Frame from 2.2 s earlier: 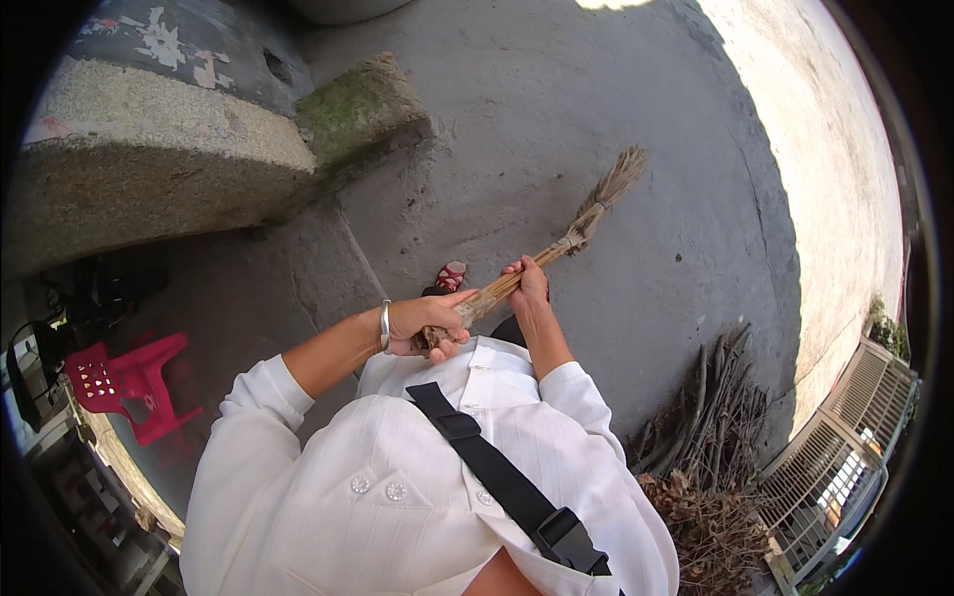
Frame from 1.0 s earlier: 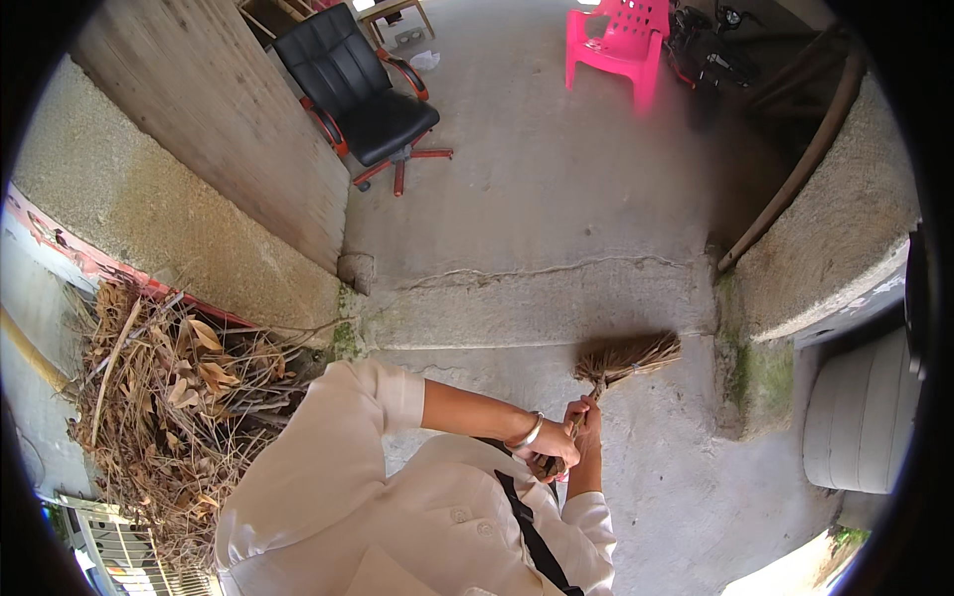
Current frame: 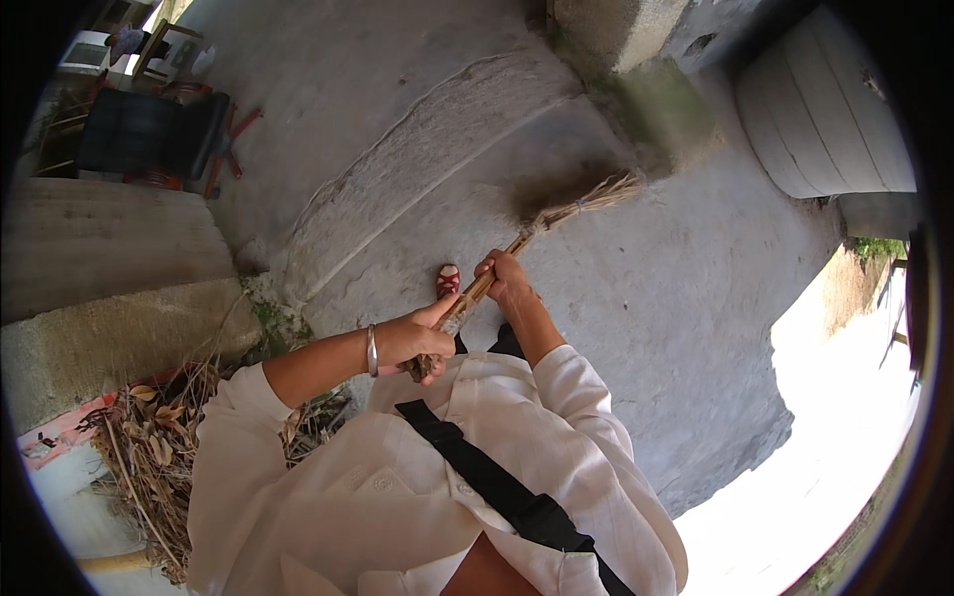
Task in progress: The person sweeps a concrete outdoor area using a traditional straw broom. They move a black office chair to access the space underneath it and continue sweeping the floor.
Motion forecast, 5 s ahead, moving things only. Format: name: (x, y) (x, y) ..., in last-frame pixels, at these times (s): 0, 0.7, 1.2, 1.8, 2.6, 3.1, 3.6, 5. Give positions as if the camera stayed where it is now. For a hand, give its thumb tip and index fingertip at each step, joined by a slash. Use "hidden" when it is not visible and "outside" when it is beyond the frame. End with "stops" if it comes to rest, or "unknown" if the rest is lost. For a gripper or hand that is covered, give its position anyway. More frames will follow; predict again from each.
straw broom with bamboo handle: (525, 238) (560, 242) (563, 246) (634, 235) (642, 305) (616, 353) (639, 347) (607, 434)
left hand: (455, 352)/(459, 297) (508, 357)/(502, 299) (527, 357)/(513, 300) (615, 343)/(602, 294) (565, 399)/(577, 339) (544, 389)/(561, 348) (580, 416)/(600, 367) (533, 452)/(550, 428)
right hand: (489, 253)/(494, 255) (526, 253)/(533, 257) (534, 258)/(540, 263) (615, 244)/(620, 256) (592, 291)/(594, 297) (574, 321)/(576, 321) (613, 317)/(612, 320) (570, 388)/(570, 390)

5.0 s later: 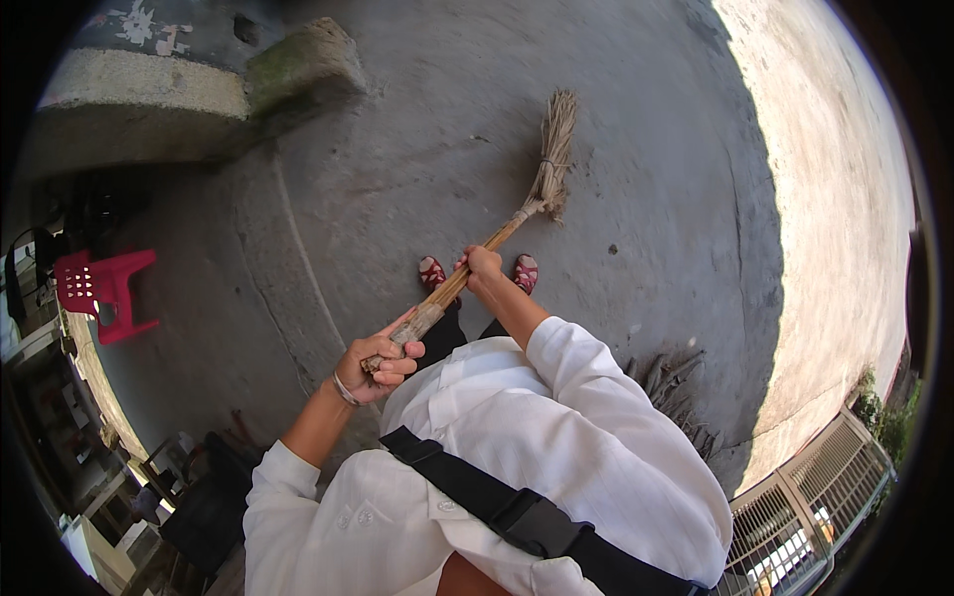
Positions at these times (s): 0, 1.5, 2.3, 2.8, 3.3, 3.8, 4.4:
straw broom with bamboo handle: (510, 226) (444, 190) (480, 194) (465, 202) (459, 208) (397, 189) (472, 195)
left hand: (392, 356)/(418, 314) (420, 319)/(412, 270) (389, 330)/(401, 278) (381, 343)/(396, 297) (382, 343)/(394, 302) (361, 355)/(354, 296) (384, 344)/(391, 280)
right hand: (465, 250)/(465, 251) (428, 214)/(432, 215) (445, 219)/(448, 221) (433, 237)/(433, 238) (433, 242)/(432, 243) (380, 225)/(381, 226) (436, 221)/(437, 222)

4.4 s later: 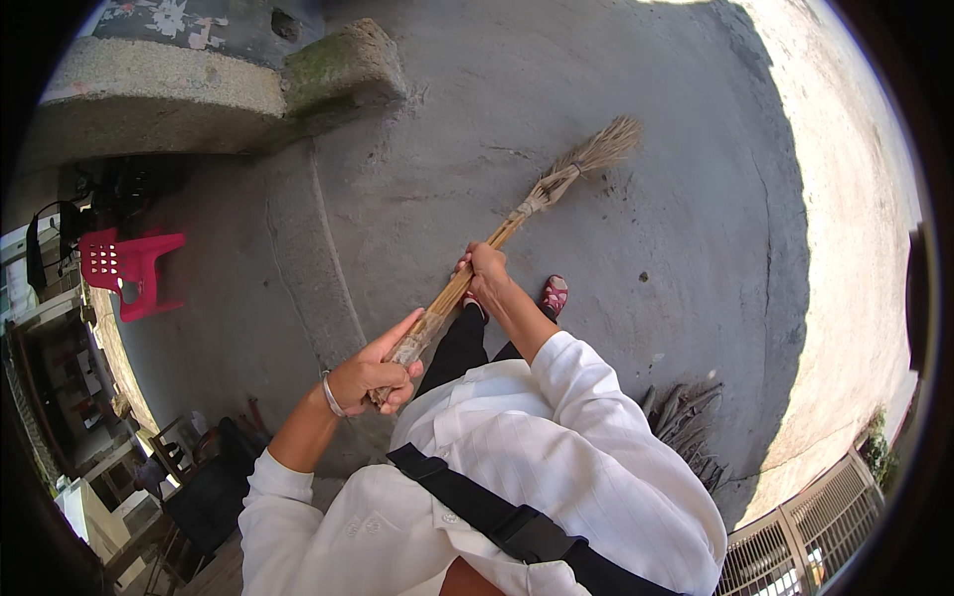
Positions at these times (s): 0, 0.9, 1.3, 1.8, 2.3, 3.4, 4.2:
straw broom with bamboo handle: (508, 228) (611, 251) (644, 289) (654, 293) (655, 340) (669, 356) (663, 354)
left hand: (410, 381)/(421, 314) (532, 401)/(538, 327) (590, 400)/(590, 339) (581, 412)/(597, 347) (577, 422)/(596, 367) (573, 435)/(603, 385) (587, 433)/(599, 386)
right hand: (470, 246)/(470, 247) (553, 248)/(557, 252) (592, 278)/(595, 283) (597, 279)/(600, 284) (604, 316)/(608, 319) (624, 340)/(627, 346) (619, 336)/(621, 338)

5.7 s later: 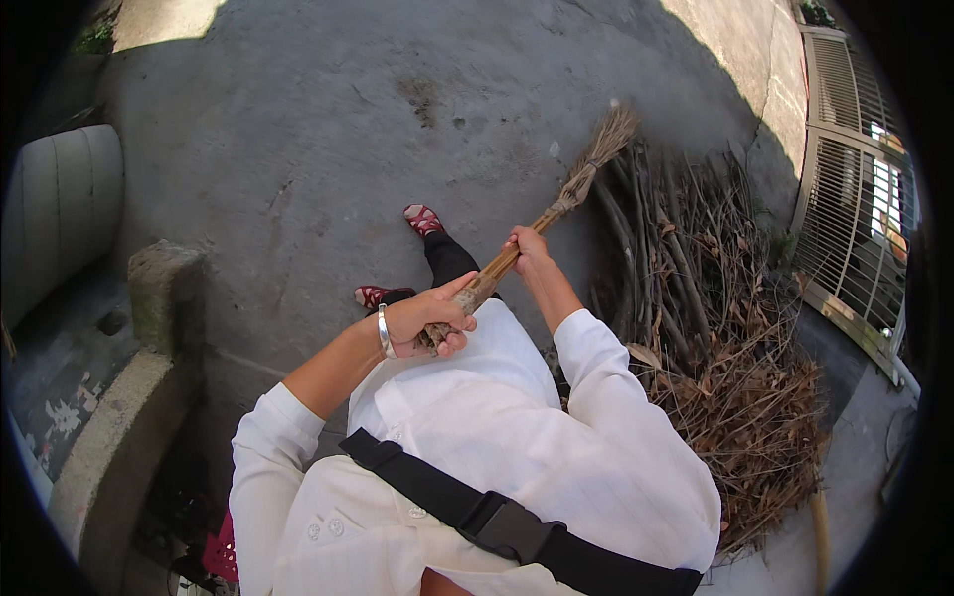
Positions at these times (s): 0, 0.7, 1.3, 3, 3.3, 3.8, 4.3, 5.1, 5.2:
straw broom with bamboo handle: (543, 223) (490, 198) (428, 166) (354, 225) (337, 231) (348, 241) (346, 191) (302, 158) (308, 133)
left hand: (463, 325)/(478, 276) (406, 331)/(421, 278) (381, 331)/(386, 269) (311, 269)/(311, 272) (303, 272)/(311, 271) (317, 279)/(319, 282) (337, 329)/(342, 274) (281, 292)/(274, 249) (296, 294)/(287, 242)
right hand: (511, 230)/(514, 231) (459, 215)/(461, 213) (418, 186)/(420, 184) (342, 196)/(345, 191) (334, 208)/(336, 201) (333, 221)/(336, 215) (370, 188)/(377, 185) (306, 182)/(311, 181) (316, 168)/(322, 166)

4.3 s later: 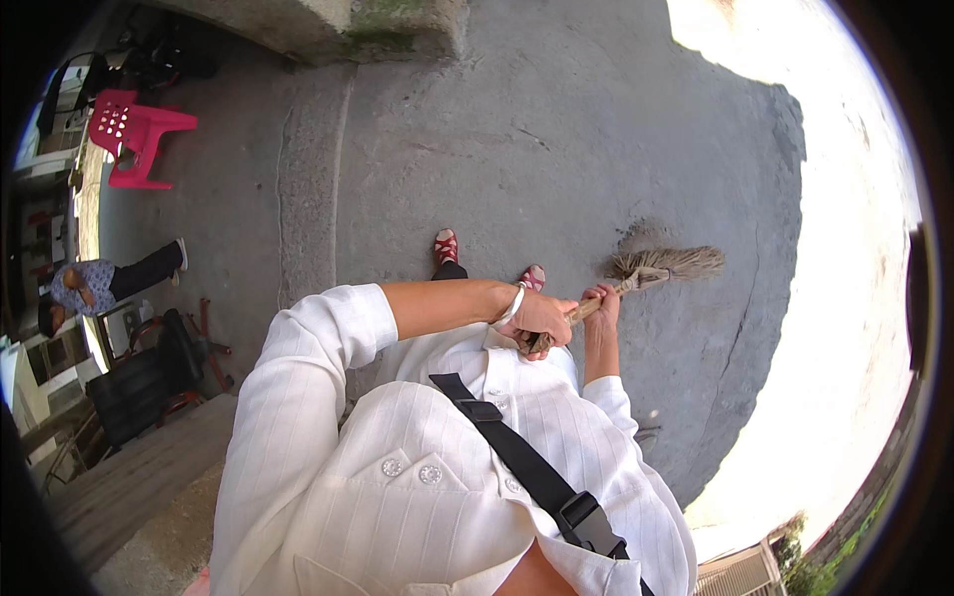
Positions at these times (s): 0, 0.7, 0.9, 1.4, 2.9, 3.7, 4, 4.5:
straw broom with bamboo handle: (620, 289) (648, 252) (667, 257) (668, 207) (726, 128) (749, 55) (749, 59) (773, 66)
left hand: (559, 344)/(572, 312) (610, 311)/(609, 267) (606, 322)/(613, 278) (627, 174)/(629, 177) (716, 64)/(713, 81) (744, 28)/(743, 22) (756, 28)/(749, 30) (806, 88)/(791, 87)
right hand: (598, 281)/(601, 289) (602, 227)/(605, 233) (618, 239)/(621, 245) (621, 196)/(621, 195) (673, 138)/(674, 138) (719, 79)/(721, 79) (714, 77)/(716, 77) (752, 90)/(755, 90)

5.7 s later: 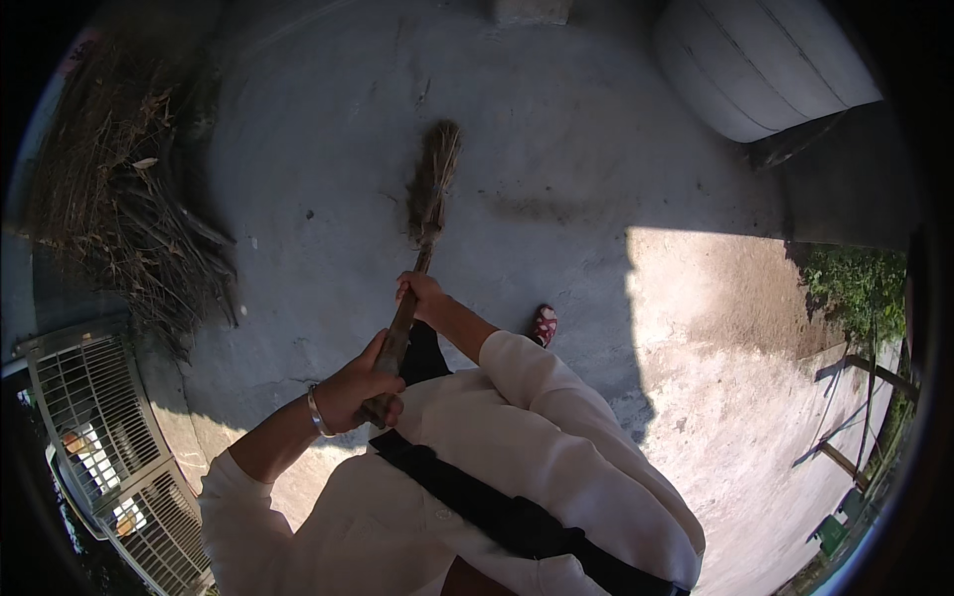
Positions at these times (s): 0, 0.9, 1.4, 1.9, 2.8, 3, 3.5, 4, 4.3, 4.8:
straw broom with bamboo handle: (423, 258) (644, 279) (708, 328) (647, 199) (659, 93) (674, 90) (773, 216) (755, 231) (769, 278) (723, 184)
left hand: (401, 383)/(397, 336) (670, 409)/(648, 355) (707, 391)/(699, 358) (667, 331)/(633, 272) (668, 106)/(646, 98) (720, 126)/(694, 111) (799, 221)/(783, 215) (803, 256)/(770, 241) (776, 236)/(773, 238) (736, 166)/(722, 173)
right hand: (402, 276)/(409, 281) (588, 272)/(595, 277) (671, 313)/(677, 316) (598, 211)/(604, 215) (606, 116)/(612, 120) (624, 107)/(630, 112) (726, 214)/(729, 219) (719, 243)/(724, 249) (725, 258)/(726, 259) (683, 189)/(691, 196)

